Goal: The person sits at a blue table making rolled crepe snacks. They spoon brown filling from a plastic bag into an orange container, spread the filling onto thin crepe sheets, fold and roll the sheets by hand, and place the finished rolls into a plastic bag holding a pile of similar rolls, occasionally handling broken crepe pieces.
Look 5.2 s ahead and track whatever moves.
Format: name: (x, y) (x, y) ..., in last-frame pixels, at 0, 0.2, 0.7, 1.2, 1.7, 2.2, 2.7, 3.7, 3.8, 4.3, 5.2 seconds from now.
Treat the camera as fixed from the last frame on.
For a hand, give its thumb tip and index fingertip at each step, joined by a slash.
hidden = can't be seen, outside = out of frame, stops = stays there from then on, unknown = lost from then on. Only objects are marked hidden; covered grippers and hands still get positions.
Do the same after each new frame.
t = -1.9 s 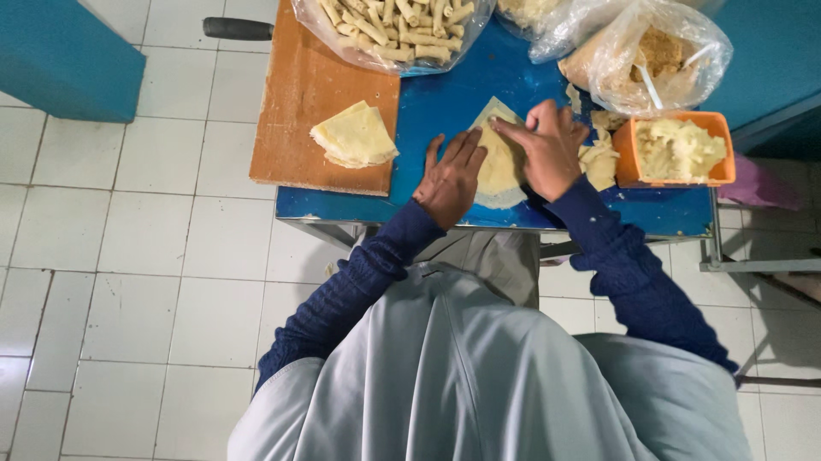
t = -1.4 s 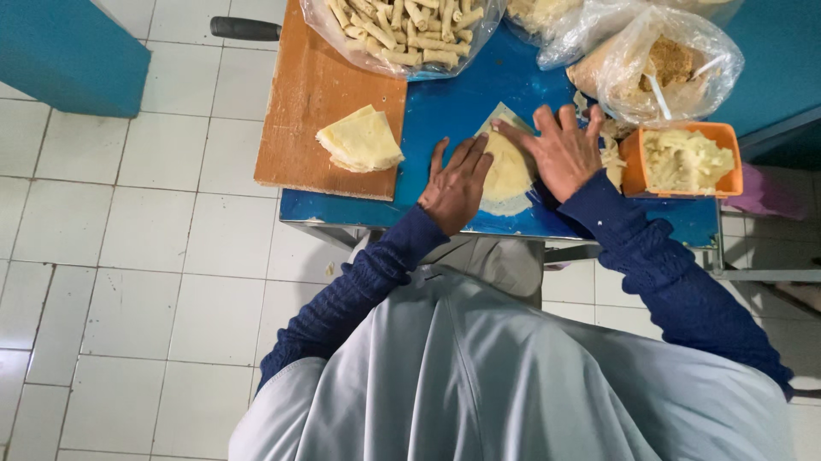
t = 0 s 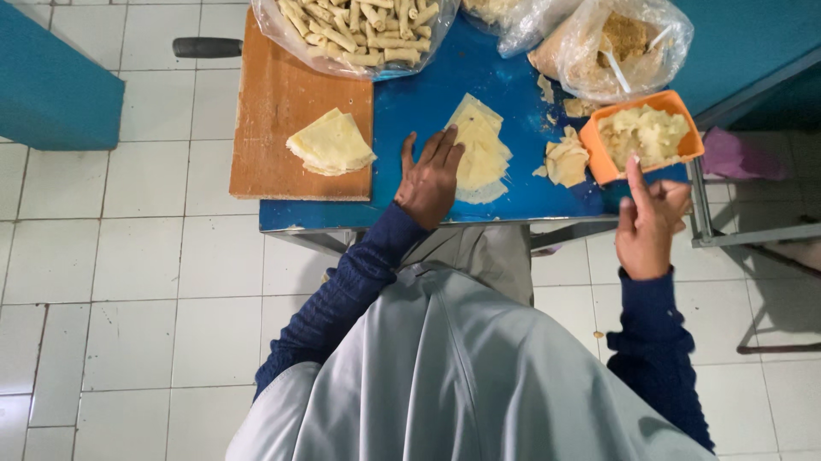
white plastic spoon: (617, 69) (617, 69) (617, 69) (617, 69) (613, 62) (620, 73) (612, 90) (500, 185) (522, 170) (620, 75) (620, 75)
left hand: (446, 169)/(457, 146) (444, 170)/(457, 146) (443, 169)/(458, 145) (445, 169)/(458, 144) (443, 170)/(459, 144) (452, 177)/(440, 159) (454, 189)/(439, 179) (460, 191)/(460, 178) (461, 190)/(462, 177) (467, 203)/(467, 177) (467, 192)/(470, 179)
right hand: (626, 204)/(631, 164) (610, 193)/(636, 159) (667, 204)/(674, 164) (630, 213)/(631, 192) (616, 78)/(627, 72) (642, 85)/(640, 80) (649, 115)/(643, 105) (547, 198)/(540, 190) (562, 191)/(558, 183) (579, 145)/(575, 139) (507, 185)/(509, 170)

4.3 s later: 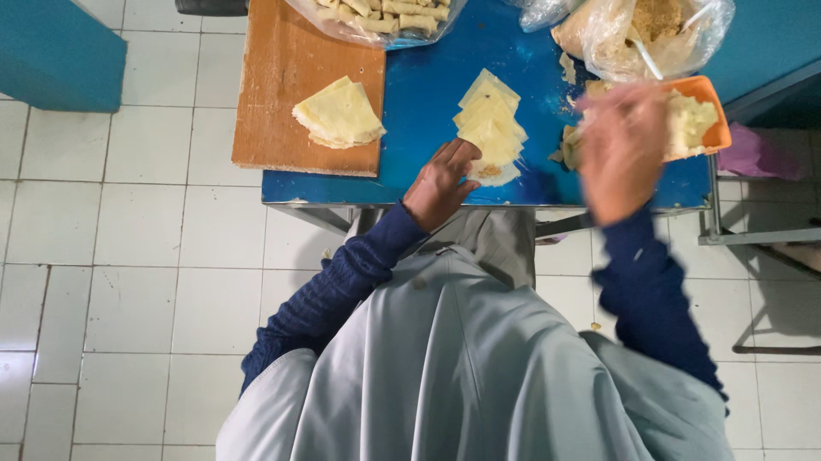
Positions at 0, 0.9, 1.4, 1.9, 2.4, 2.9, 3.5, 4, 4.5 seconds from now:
thin yellow crepe sheet: (494, 152) (494, 150) (493, 144) (493, 143) (493, 140) (493, 138) (486, 129) (491, 86) hidden
left hand: (475, 186)/(477, 159) (476, 175)/(480, 162) (481, 184)/(481, 165) (479, 157)/(479, 156) (485, 158)/(480, 150) (475, 159)/(483, 152) (469, 194)/(484, 169) (483, 192)/(492, 166) (491, 195)/(503, 158)
right hand: (596, 131)/(592, 125) (518, 170)/(521, 153) (501, 170)/(502, 157) (497, 166)/(494, 156) (493, 160)/(495, 155) (499, 161)/(499, 150) (519, 136)/(491, 91) (503, 81)/(502, 34) (668, 33)/(660, 43)

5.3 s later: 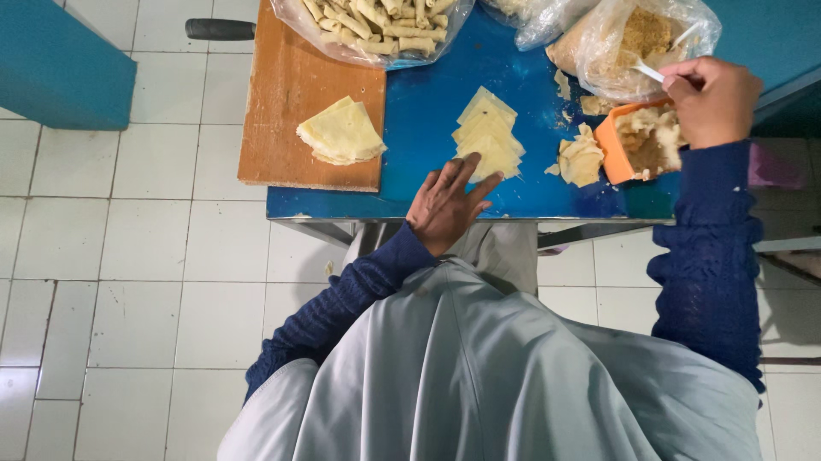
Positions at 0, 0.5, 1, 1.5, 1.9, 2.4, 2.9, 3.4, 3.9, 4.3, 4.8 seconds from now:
white plastic spoon: (644, 68) (604, 95) (509, 160) (517, 158) (660, 49) (643, 64) stops
left hand: (485, 207)/(499, 175) (463, 172)/(449, 153) (460, 165)/(455, 160) (468, 159)/(465, 159) (455, 169)/(456, 153) (466, 165)/(465, 164) (480, 164)/(477, 158) (486, 180)/(486, 163) (484, 163)/(481, 160) (486, 164)/(482, 156) (481, 156)/(479, 147)
right hand: (671, 81)/(667, 75) (640, 118)/(635, 105) (538, 165)/(534, 158) (559, 168)/(553, 162) (685, 70)/(690, 58) (516, 171)/(524, 167) (512, 172)/(506, 161) (505, 160)/(507, 159) (496, 168)/(497, 159) (493, 166)/(497, 158) (497, 162)/(497, 152)

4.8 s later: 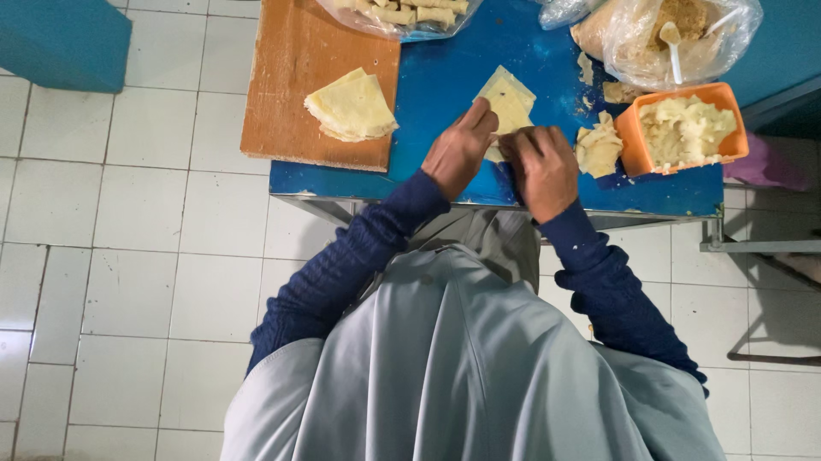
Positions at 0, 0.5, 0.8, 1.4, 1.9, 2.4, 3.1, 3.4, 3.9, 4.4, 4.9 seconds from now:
broken crepe pieces: (598, 146) (598, 146) (598, 146) (598, 146) (597, 141) (610, 152) (622, 164) (615, 161) (633, 167) (641, 148) (762, 78)
left hand: (491, 140)/(491, 131) (495, 181)/(502, 146) (498, 186)/(507, 151) (499, 186)/(513, 154) (501, 183)/(512, 165) (601, 158)/(617, 129) (580, 162)/(590, 151) (587, 171)/(587, 150) (564, 163)/(579, 159) (620, 145)/(636, 137) (600, 165)/(614, 152)
right hand: (508, 147)/(508, 136) (525, 122)/(504, 81) (508, 121)/(498, 78) outside (590, 168)/(590, 157) (628, 139)/(625, 139) (642, 149)/(633, 151) (611, 164)/(624, 150) (662, 165)/(676, 156) (650, 137)/(661, 127) (749, 76)/(751, 71)

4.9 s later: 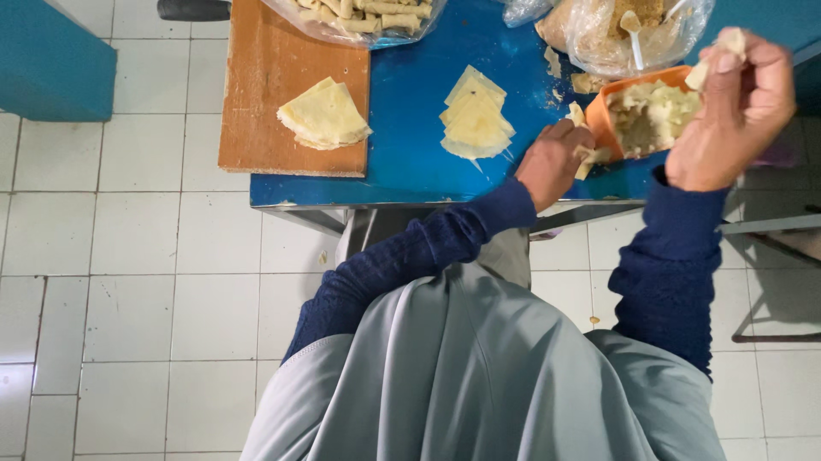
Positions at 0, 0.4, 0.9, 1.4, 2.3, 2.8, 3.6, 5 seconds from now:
white plastic spoon: (634, 38) (634, 38) (634, 38) (649, 28) (572, 89) (502, 140) (650, 41) (639, 37)
broken crepe pieces: (716, 58) (575, 138) stops
left hand: (581, 157)/(594, 142) (538, 164)/(555, 114) (451, 144)/(435, 132) (447, 139)/(442, 137) (452, 149)/(439, 126) (451, 135)/(446, 134) (451, 146)/(462, 113) (454, 151)/(468, 111)
right hand: (713, 58)/(715, 53) (600, 144)/(599, 108) (679, 66)/(674, 60) (675, 49)/(668, 44) (608, 116)/(601, 112) (540, 151)/(530, 143) (686, 86)/(677, 70) (512, 139)/(519, 137)

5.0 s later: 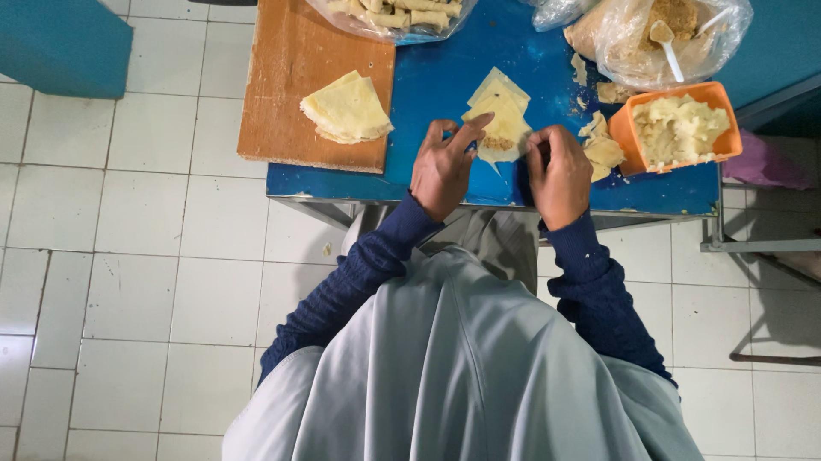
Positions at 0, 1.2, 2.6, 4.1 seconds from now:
left hand: (470, 152)/(488, 113) (479, 158)/(487, 137) (489, 174)/(489, 137) (494, 142)/(491, 136)
right hand: (530, 144)/(536, 142) (528, 139)/(518, 128) (530, 147)/(532, 146) (503, 144)/(509, 133)

